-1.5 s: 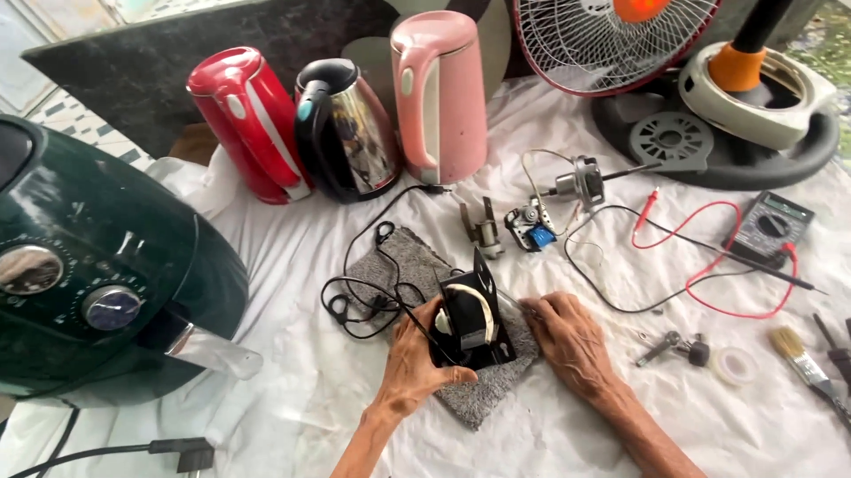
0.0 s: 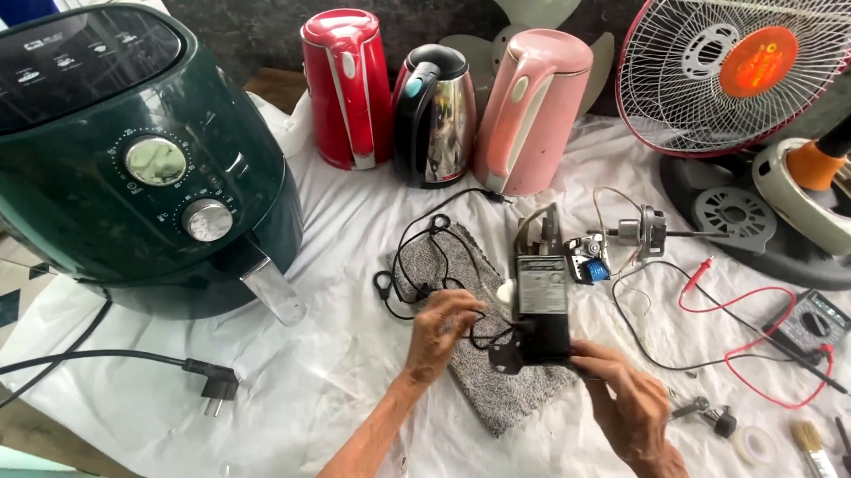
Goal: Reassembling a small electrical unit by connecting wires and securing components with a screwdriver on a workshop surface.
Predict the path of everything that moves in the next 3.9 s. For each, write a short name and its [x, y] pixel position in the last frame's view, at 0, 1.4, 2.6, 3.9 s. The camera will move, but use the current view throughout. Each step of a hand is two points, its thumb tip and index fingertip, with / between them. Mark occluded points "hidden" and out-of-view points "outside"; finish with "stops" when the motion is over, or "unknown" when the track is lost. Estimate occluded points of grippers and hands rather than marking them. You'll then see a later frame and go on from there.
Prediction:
black metal electrical unit: [539, 308] [522, 319] [527, 344] [485, 323]
left hand: [486, 324]/[488, 314] [477, 324]/[494, 303] [497, 373]/[499, 305] [475, 338]/[485, 327]
right hand: [582, 366]/[576, 360] [543, 415]/[541, 388] [550, 379]/[534, 322] [536, 333]/[529, 356]

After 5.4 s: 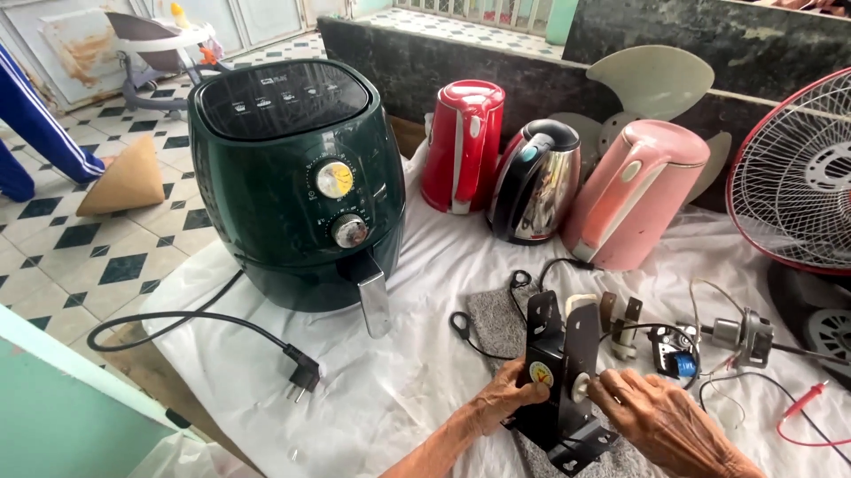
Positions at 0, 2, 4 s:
black metal electrical unit: [561, 385] [527, 393] [522, 398]
left hand: [543, 386]/[558, 370] [502, 378]/[522, 404] [494, 358]/[527, 391]
right hand: [607, 400]/[596, 387] outside outside

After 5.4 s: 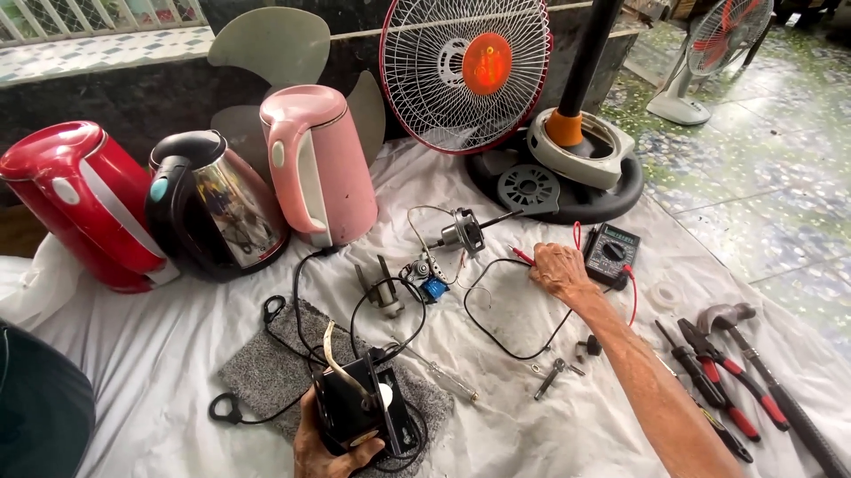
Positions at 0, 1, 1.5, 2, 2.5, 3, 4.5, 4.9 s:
black metal electrical unit: [362, 409] hidden hidden hidden [349, 405] [337, 406] [329, 410] [350, 411]
red and black test leads: [543, 272] [578, 258] [589, 266] [555, 266] [567, 267] stops
black power cord with plug: [372, 285] [372, 285] [372, 285] [372, 285] [372, 285] [372, 285] [389, 267] [432, 248]
right hand: [540, 273]/[550, 271] [552, 243]/[559, 245] [597, 240]/[618, 226] [525, 280]/[511, 258] [588, 258]/[580, 237] [565, 369]/[556, 360] [388, 266]/[384, 263] [443, 225]/[424, 231]

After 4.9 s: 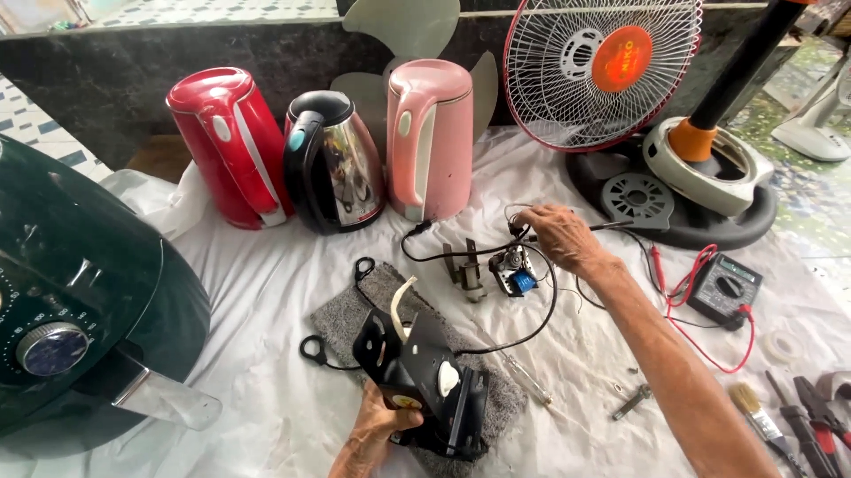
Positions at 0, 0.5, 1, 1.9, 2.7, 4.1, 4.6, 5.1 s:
black metal electrical unit: [422, 378] [447, 378] [445, 371] [439, 387] [440, 389] [458, 380] [444, 379] [447, 379]
black power cord with plug: [519, 238] [497, 205] [490, 248] stops
left hand: [431, 413]/[423, 365] [460, 419]/[415, 339] [461, 412]/[416, 335] [398, 381]/[407, 345] [395, 366]/[392, 345] [461, 432]/[418, 343] [454, 421]/[410, 346] [459, 420]/[415, 345]
right hand: [539, 216]/[516, 219] [506, 194]/[496, 197] [515, 277]/[498, 263] [417, 408]/[469, 341] [582, 409]/[581, 399] [524, 393]/[528, 369] [587, 367]/[585, 357] [662, 379]/[660, 375]

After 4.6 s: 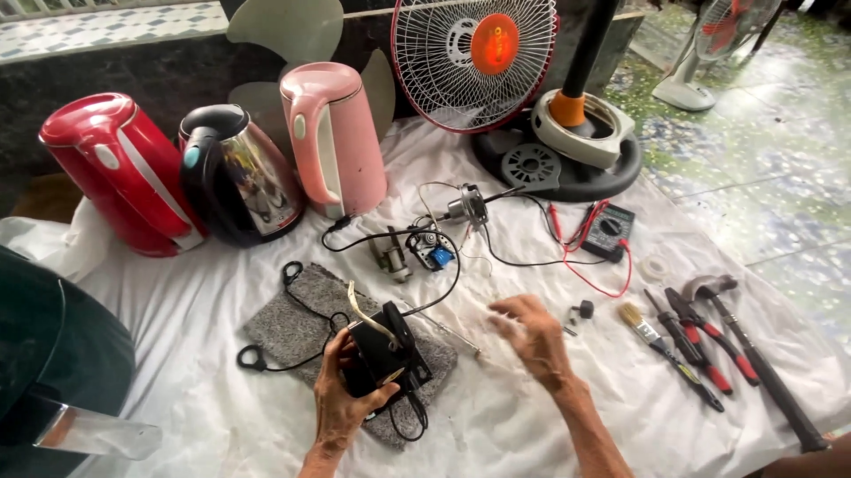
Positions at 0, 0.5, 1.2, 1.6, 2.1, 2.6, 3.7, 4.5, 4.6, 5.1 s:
black digital multimeter: [608, 230] [608, 230] [608, 230] [608, 230] [608, 230] [608, 230] [608, 230] [600, 238] [610, 231] [517, 246]
left hand: [398, 388]/[346, 330] [400, 385]/[351, 328] [398, 385]/[350, 328] [400, 384]/[353, 328] [402, 382]/[354, 325] [400, 383]/[353, 326] [395, 383]/[347, 328] [355, 390]/[343, 343] [397, 391]/[345, 329] [398, 402]/[328, 342]
right hand: [502, 316]/[499, 307] [564, 313]/[562, 311] [575, 323]/[576, 320] [542, 339]/[537, 333] [591, 302]/[590, 297] [601, 315]/[600, 309] [597, 304]/[595, 298] [586, 238]/[633, 213] [602, 220]/[656, 201] [517, 283]/[526, 227]

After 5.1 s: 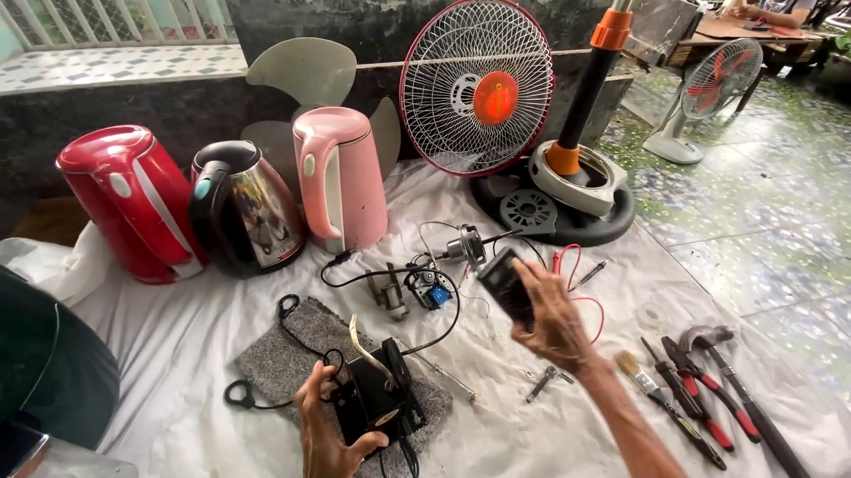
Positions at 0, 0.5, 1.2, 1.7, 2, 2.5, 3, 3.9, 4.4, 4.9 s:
black digital multimeter: [511, 288] [526, 301] [511, 317] [510, 316] [512, 321] [514, 323] [513, 318] [510, 320] [511, 319] [525, 295]
left hand: [385, 446]/[317, 379] [520, 341]/[508, 317] [526, 349]/[489, 317] [523, 349]/[493, 315] [526, 354]/[487, 319] [524, 350]/[493, 318] [526, 351]/[490, 317] [514, 349]/[482, 317] [519, 348]/[484, 315] [505, 353]/[504, 326]
right hand: [510, 326]/[519, 269] [514, 335]/[545, 285] [521, 324]/[528, 312] [519, 330]/[520, 313] [520, 322]/[527, 320] [524, 324]/[528, 326] [520, 325]/[529, 320] [539, 317]/[535, 303] [525, 327]/[526, 318] [535, 299]/[537, 299]

